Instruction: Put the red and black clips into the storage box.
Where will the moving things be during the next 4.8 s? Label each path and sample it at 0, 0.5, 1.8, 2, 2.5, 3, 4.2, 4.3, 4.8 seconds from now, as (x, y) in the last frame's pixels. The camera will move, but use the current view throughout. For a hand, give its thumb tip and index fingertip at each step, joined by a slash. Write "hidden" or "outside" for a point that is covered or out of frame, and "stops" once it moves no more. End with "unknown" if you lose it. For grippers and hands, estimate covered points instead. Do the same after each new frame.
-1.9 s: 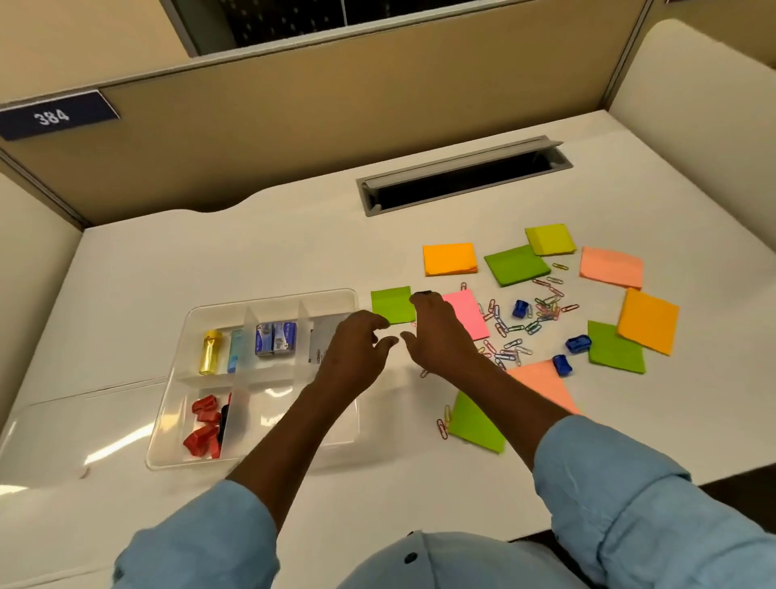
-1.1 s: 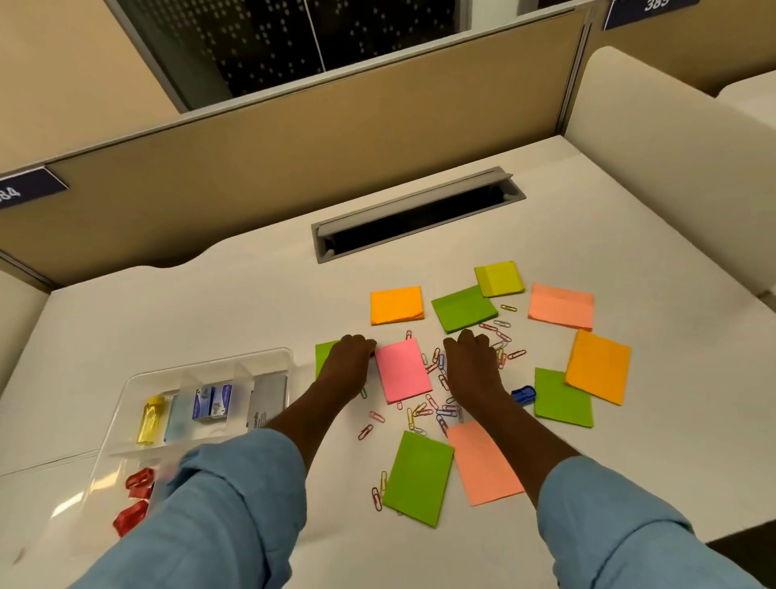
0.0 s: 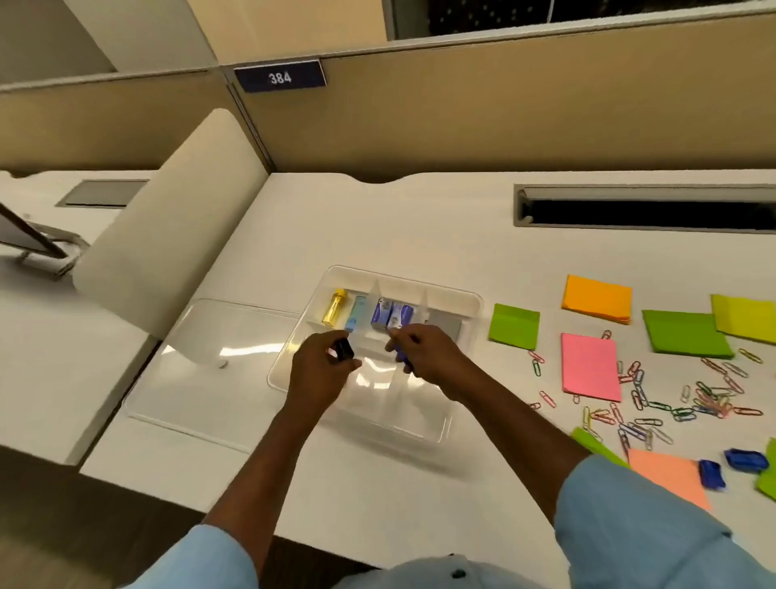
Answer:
black clip: (343, 349) (316, 345) (329, 340) stops
blue clip: (404, 358) (335, 343) hidden hidden hidden hidden (338, 351) stops
blue clip: (711, 475) (711, 475) (711, 475) (711, 475) (714, 475) (698, 436) (396, 348) (368, 345) (309, 342)
blue clip: (746, 460) (746, 460) (746, 460) (738, 451) (724, 455) hidden (433, 359) (411, 362) (329, 358)
left hand: (361, 361)/(346, 333) (318, 354)/(312, 328) (611, 419)/(612, 406) (686, 475)/(684, 439) (722, 492)/(715, 469) (704, 440)/(707, 426) (396, 359)/(400, 333) (360, 357)/(364, 332) (306, 352)/(304, 327)
right hand: (387, 329)/(386, 350) (325, 357)/(330, 341) (650, 410)/(665, 403) (736, 455)/(758, 446) (763, 483)/(752, 444) (722, 445)/(740, 407) (417, 365)/(425, 337) (386, 370)/(397, 339) (312, 371)/(314, 339)

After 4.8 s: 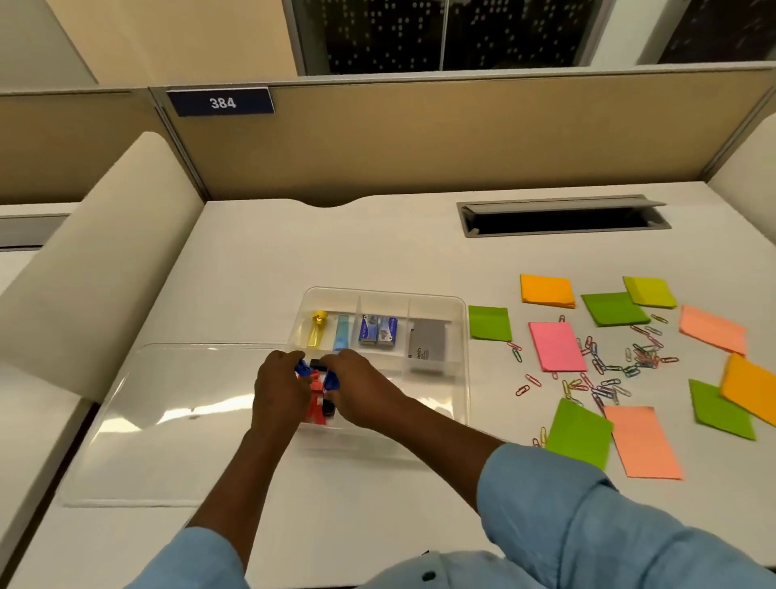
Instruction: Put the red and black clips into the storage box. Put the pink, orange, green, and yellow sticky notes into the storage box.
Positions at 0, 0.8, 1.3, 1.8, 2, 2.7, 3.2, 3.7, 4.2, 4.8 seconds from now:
bright pink sticky note pad: (558, 346) (558, 346) (558, 346) (560, 343) (557, 343) (565, 327) (537, 342) hidden hidden hidden
salmon pink sticky note pad: (644, 441) (644, 441) (644, 441) (632, 436) (632, 436) (652, 409) (596, 346) (509, 366) (427, 376) (374, 392)
left hand: (305, 379)/(297, 353) (417, 329)/(419, 330) (576, 360)/(545, 345) (579, 352)/(529, 331) (575, 357)/(526, 333) (550, 324)/(547, 323) (524, 350)/(532, 332) (480, 360)/(483, 350) (401, 370)/(400, 362) (337, 374)/(333, 369)
right hand: (322, 395)/(316, 362) (489, 361)/(501, 343) (624, 409)/(657, 395) (630, 451)/(672, 433) (629, 451)/(673, 429) (664, 402)/(674, 406) (605, 337)/(611, 334) (499, 366)/(534, 326) (448, 366)/(458, 328) (395, 376)/(391, 361)

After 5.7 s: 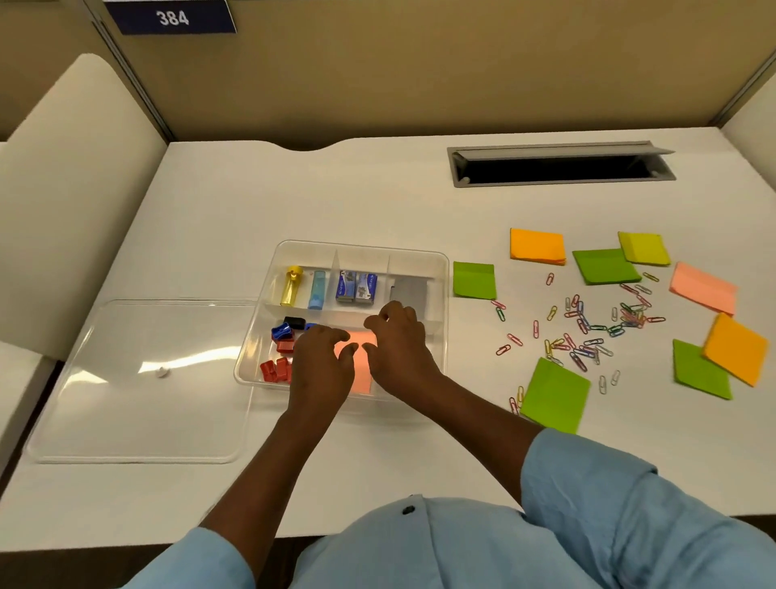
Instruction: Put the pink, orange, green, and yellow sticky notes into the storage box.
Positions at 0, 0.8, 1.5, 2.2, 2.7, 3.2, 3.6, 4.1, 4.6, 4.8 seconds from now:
salmon pink sticky note pad: (360, 362) (341, 362) stops
green sticky note pad: (555, 396) (555, 396) (555, 396) (560, 398) (561, 366) (549, 328) (531, 357) (475, 338) (374, 337) (352, 340)
green sticky note pad: (606, 266) (606, 266) (600, 262) (604, 267) (638, 272) (605, 310) (546, 321) (475, 332) (376, 332) (356, 337)
left hand: (354, 342)/(345, 331) (492, 301)/(485, 286) (570, 358)/(541, 348) (570, 399)/(531, 357) (560, 352)/(546, 347) (549, 298)/(541, 302) (519, 292)/(527, 297) (461, 296)/(473, 299) (363, 292)/(362, 284) (343, 313)/(343, 290)
right hand: (367, 343)/(370, 320) (540, 303)/(566, 291) (598, 269)/(640, 267) (621, 278)/(640, 273) (659, 270)/(660, 270) (616, 289)/(627, 280) (555, 299)/(567, 290) (477, 303)/(486, 288) (395, 303)/(389, 295) (370, 309)/(365, 300)

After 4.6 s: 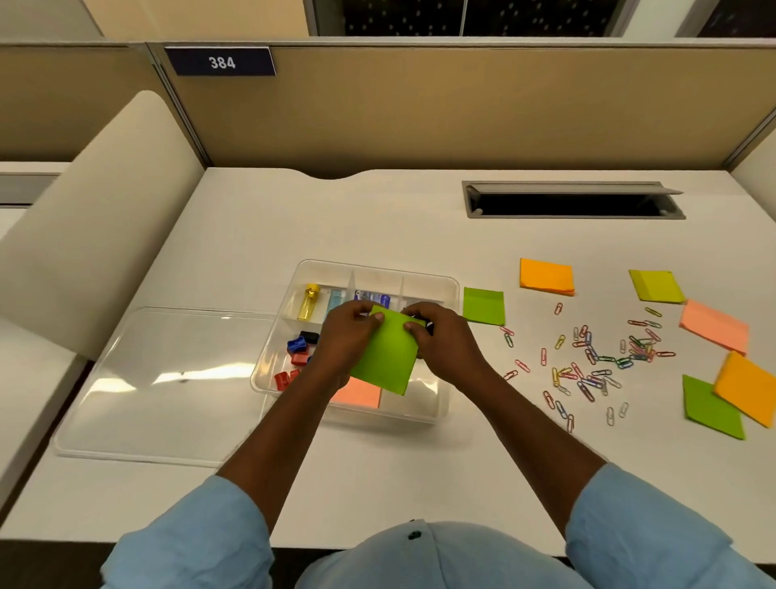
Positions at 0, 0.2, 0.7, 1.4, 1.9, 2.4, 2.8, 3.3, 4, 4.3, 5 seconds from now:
green sticky note pad: (384, 352) (364, 355) (357, 377) hidden hidden hidden hidden hidden hidden hidden hidden
green sticky note pad: (387, 349) (365, 353) (353, 373) (362, 382) (374, 369) stops
orange sticky note pad with yellow back: (747, 387) (747, 387) (747, 387) (747, 387) (747, 387) (747, 387) (747, 387) (749, 381) (754, 385) (754, 359) (614, 288)
left hand: (377, 310)/(376, 303) (357, 329)/(357, 308) (341, 347)/(346, 335) (361, 347)/(365, 334) (476, 327)/(469, 314) (513, 324)/(502, 309) (522, 303)/(510, 288) (555, 278)/(521, 263) (548, 285)/(516, 273) (554, 269)/(537, 266) (547, 287)/(540, 283)
right hand: (406, 322)/(401, 314) (383, 326)/(378, 318) (373, 347)/(364, 344) (383, 363)/(376, 343) (481, 337)/(494, 326) (623, 359)/(654, 364) (705, 376)/(749, 394) (719, 378)/outside (775, 380)/outside outside (643, 295)/(630, 290)

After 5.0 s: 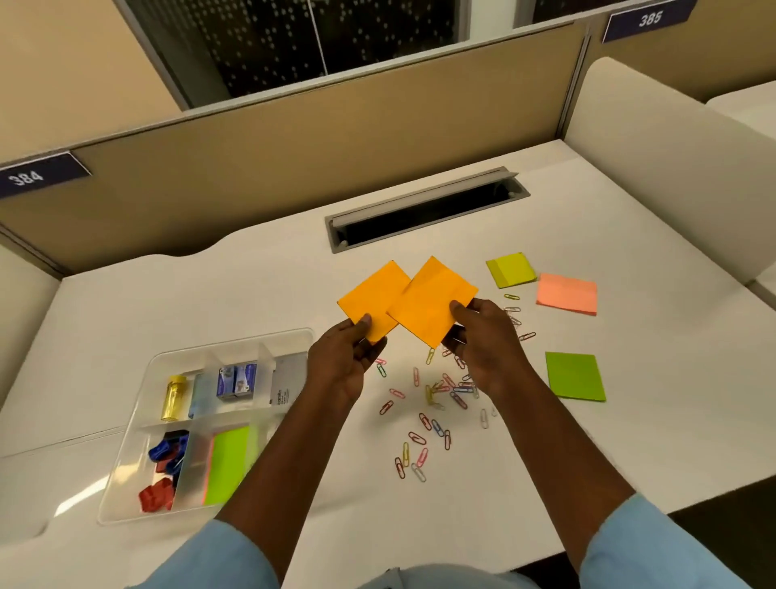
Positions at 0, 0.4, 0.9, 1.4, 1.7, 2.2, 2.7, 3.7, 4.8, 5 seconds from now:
orange sticky note pad: (373, 299) (335, 327) (315, 345) (314, 352) (313, 360) (281, 335) (264, 390) (229, 463) hidden hidden
orange sticky note pad with yellow back: (433, 301) (379, 320) (358, 331) (324, 391) (316, 387) (294, 368) (251, 393) (215, 467) (226, 465) (226, 465)
left hand: (367, 321)/(368, 317) (340, 353)/(319, 327) (285, 353)/(284, 344) (290, 349)/(282, 347) (299, 358)/(309, 345) (269, 365)/(271, 351) (227, 380)/(233, 366) (206, 445)/(211, 420) (270, 378)/(273, 376) (335, 360)/(331, 354)
right hand: (451, 304)/(446, 300) (397, 320)/(401, 314) (379, 320)/(394, 303) (323, 373)/(339, 353) (318, 363)/(324, 346) (309, 338)/(326, 296) (274, 374)/(276, 345) (233, 441)/(231, 418) (315, 372)/(335, 352) (382, 354)/(406, 337)

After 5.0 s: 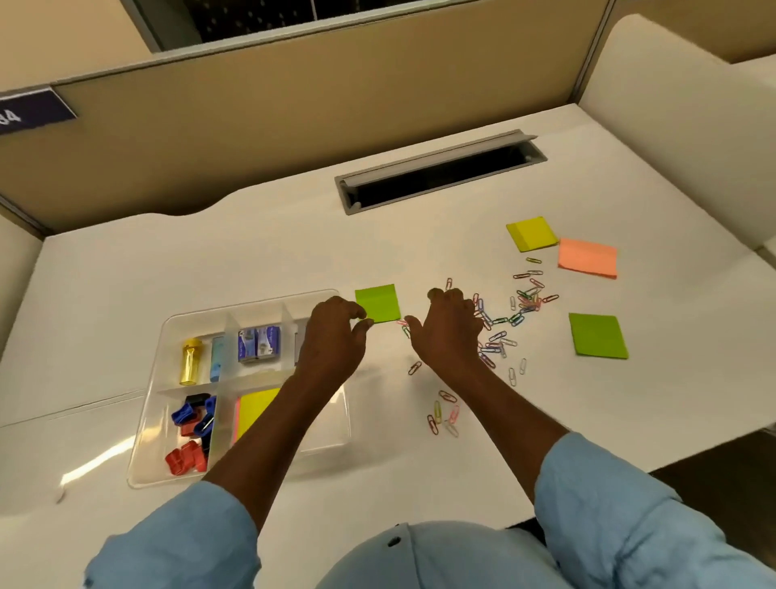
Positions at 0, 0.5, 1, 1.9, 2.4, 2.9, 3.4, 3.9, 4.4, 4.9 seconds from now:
small green sticky note pad: (378, 304) (378, 304) (378, 304) (379, 305) (378, 308) (410, 274) (391, 313) (306, 370) (253, 413) (257, 423)
salmon pink sticky note pad: (587, 257) (587, 257) (581, 256) (591, 254) (544, 285) (503, 312) (413, 329) (312, 335) (259, 443) (265, 451)
left hand: (371, 319)/(365, 313) (403, 302)/(398, 301) (373, 287)/(363, 263) (396, 308)/(370, 287) (401, 307)/(366, 284) (402, 260)/(395, 257) (366, 296)/(372, 293) (278, 352)/(280, 348) (196, 405)/(204, 406) (225, 409)/(214, 401)
right hand: (415, 314)/(439, 297) (542, 278)/(573, 278) (583, 247)/(628, 251) (602, 251)/(626, 250) (555, 283)/(573, 276) (521, 310)/(533, 295) (427, 303)/(406, 300) (307, 355)/(302, 330) (251, 396)/(246, 376) (260, 407)/(256, 388)

